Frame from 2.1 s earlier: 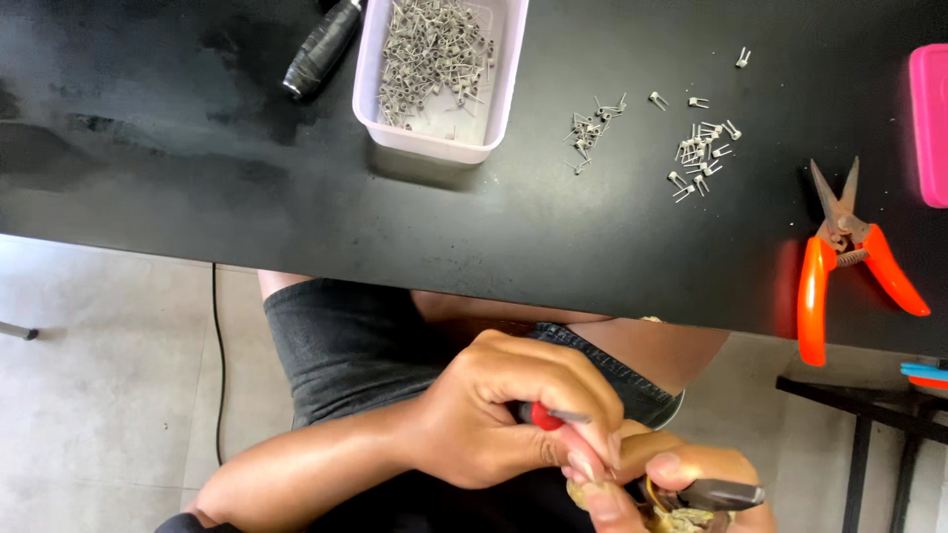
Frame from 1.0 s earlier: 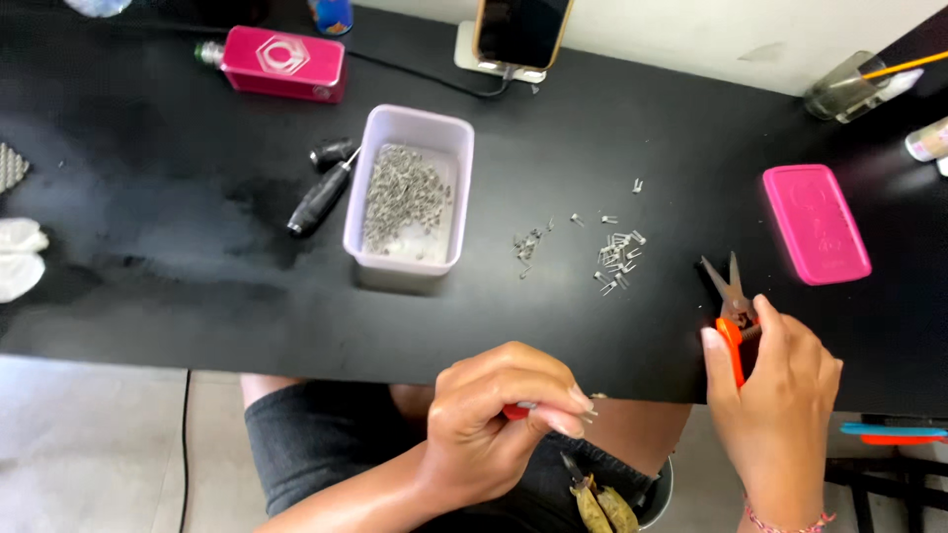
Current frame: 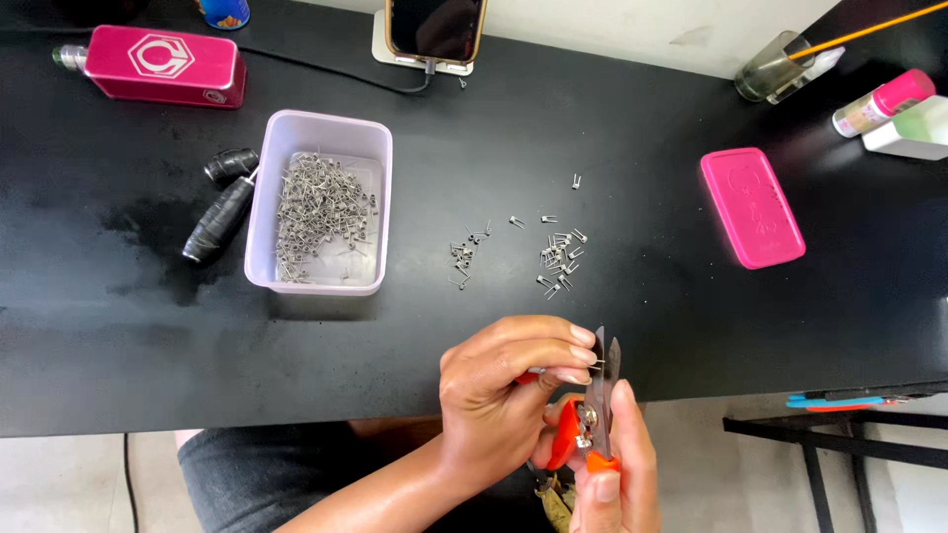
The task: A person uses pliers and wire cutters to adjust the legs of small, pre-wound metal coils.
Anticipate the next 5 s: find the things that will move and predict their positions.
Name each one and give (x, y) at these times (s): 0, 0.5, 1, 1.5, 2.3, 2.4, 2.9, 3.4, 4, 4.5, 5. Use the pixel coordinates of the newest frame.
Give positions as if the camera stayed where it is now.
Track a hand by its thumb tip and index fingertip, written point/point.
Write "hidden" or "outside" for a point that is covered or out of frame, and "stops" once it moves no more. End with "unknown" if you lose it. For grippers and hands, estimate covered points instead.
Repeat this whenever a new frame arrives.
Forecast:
orange-handled wire cutters: (592, 417) (595, 420) (707, 336) (687, 304) (698, 314) stops
red and black screwdriver rod: (530, 376) (532, 372) (531, 357) (483, 373) hidden hidden hidden hidden hidden outside outside
small metal coil: (595, 364) (600, 362) (548, 346) (534, 349) (516, 355) (516, 355) (516, 355) hidden hidden hidden hidden
small metal coil: hidden hidden hidden hidden hidden hidden hidden hidden (452, 329) (457, 340) (492, 350)
small metal coil: hidden hidden hidden hidden hidden hidden hidden hidden (433, 324) (441, 340) (444, 341)
small metal coil: hidden hidden hidden hidden hidden hidden hidden hidden (440, 334) (443, 352) (446, 358)
left hand: (558, 342)/(582, 371) (569, 345)/(585, 367) (514, 359)/(543, 361) (505, 348)/(512, 336) unknown
right hand: (602, 481)/(619, 391) (608, 478)/(625, 388) (688, 354)/(740, 308) (667, 319)/(704, 273) (547, 360)/(530, 347) (545, 364)/(531, 349) (572, 299)/(566, 274) (479, 281)/(456, 258) (493, 328)/(453, 312) (490, 351)/(459, 338) (503, 348)/(498, 344)

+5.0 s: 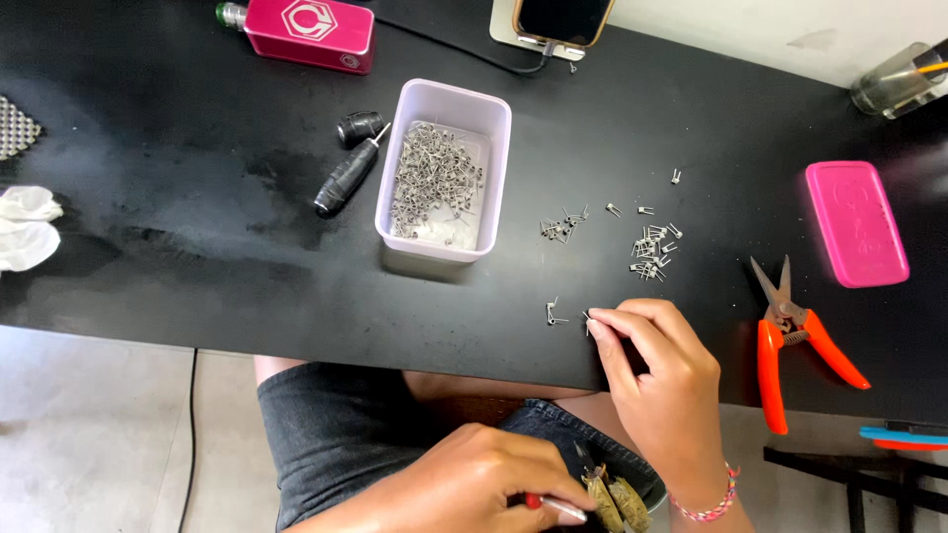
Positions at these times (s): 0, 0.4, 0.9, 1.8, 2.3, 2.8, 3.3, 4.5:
yellow-handled pliers: (607, 495) (607, 495) (607, 495) (611, 485) (635, 457) (629, 471) (632, 474) (624, 471)
red and black screwdriver rod: (535, 502) (536, 441) (550, 451) (568, 408) (545, 392) (549, 397) (508, 393) (543, 405)
small metal coil: (588, 321) (615, 432) (615, 451) (597, 404) (586, 382) (587, 388) (562, 390) (581, 395)
left hand: (571, 510)/(590, 505) (561, 447)/(557, 438) (579, 455)/(586, 450) (590, 393)/(587, 403) (569, 382)/(577, 383) (575, 387)/(579, 372) (552, 394)/(553, 381) (557, 390)/(571, 399)
right hand: (600, 321)/(595, 317) (623, 436)/(626, 434) (610, 463)/(638, 451) (599, 486)/(597, 458) (636, 461)/(656, 463) (622, 473)/(645, 474) (634, 479)/(649, 475) (624, 482)/(638, 474)

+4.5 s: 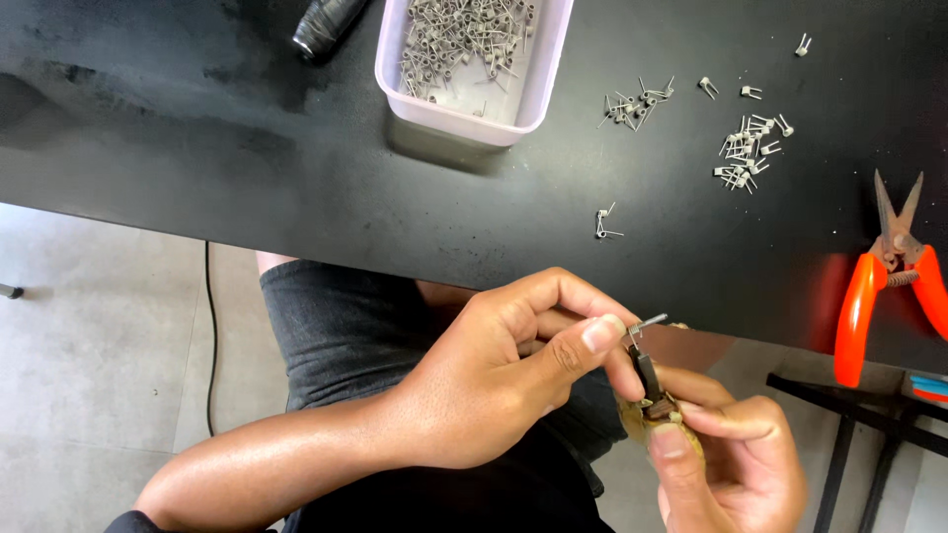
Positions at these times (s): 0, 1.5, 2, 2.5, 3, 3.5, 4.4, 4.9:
yellow-handled pliers: (661, 413) (674, 435) (679, 439) (683, 451) (677, 439) (681, 428) (672, 430) (673, 437)
red and black screwdriver rod: (587, 342) (571, 327) (580, 366) (580, 374) (600, 369) (582, 366) (572, 356) (574, 356)
small metal coil: (634, 332) (636, 325) (637, 361) (646, 367) (644, 358) (616, 348) (629, 349) (634, 348)
left hand: (610, 327)/(624, 337) (608, 317)/(635, 308) (604, 346)/(644, 357) (629, 396)/(648, 347) (626, 385)/(621, 348) (598, 337)/(634, 359) (605, 349)/(624, 318) (617, 371)/(633, 333)
right hand: (669, 434)/(687, 427) (671, 449)/(702, 449) (669, 456)/(705, 448) (675, 463)/(706, 460) (673, 453)/(702, 443) (661, 439)/(693, 436) (662, 437)/(692, 436) (658, 444)/(688, 442)

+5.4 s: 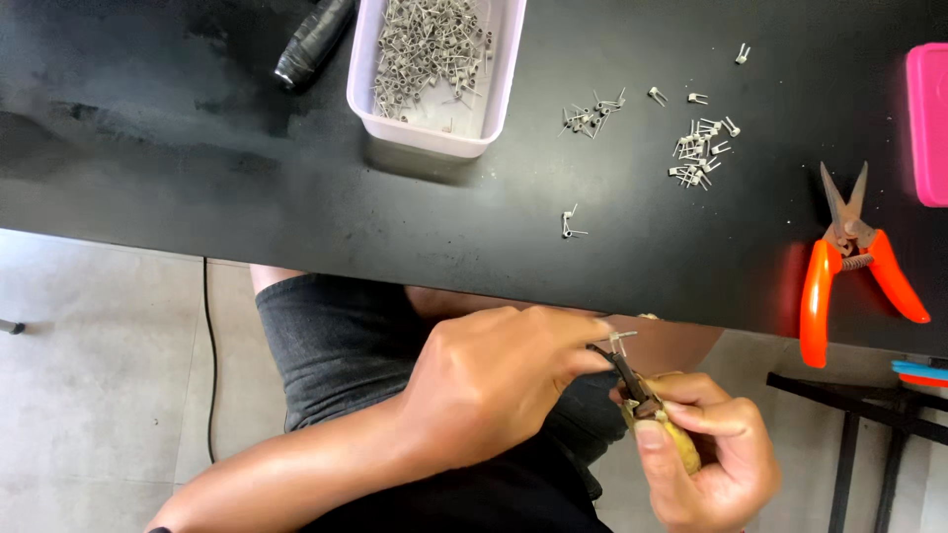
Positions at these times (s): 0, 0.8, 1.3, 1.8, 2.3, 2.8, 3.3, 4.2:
yellow-handled pliers: (650, 412) (650, 422) (651, 425) (656, 444) (635, 457) (597, 445) (620, 446) (644, 452)
red and black screwdriver rod: (578, 346) (550, 340) (547, 337) (548, 359) (603, 460) (598, 446) (575, 439) (515, 402)
small metal coil: (616, 339) (613, 344) (612, 346) (614, 360) (606, 466) (604, 449) (586, 445) (584, 441)
left hand: (599, 354)/(602, 325) (596, 343)/(597, 325) (596, 338)/(598, 336) (598, 374)/(597, 359) (585, 448)/(592, 433) (587, 432)/(586, 418) (569, 417)/(576, 428) (587, 425)/(570, 434)
right hand: (647, 424)/(678, 426) (648, 437)/(675, 434) (651, 441)/(678, 438) (668, 458)/(682, 445) (643, 464)/(610, 438) (608, 463)/(593, 410) (647, 451)/(613, 419) (673, 488)/(671, 463)

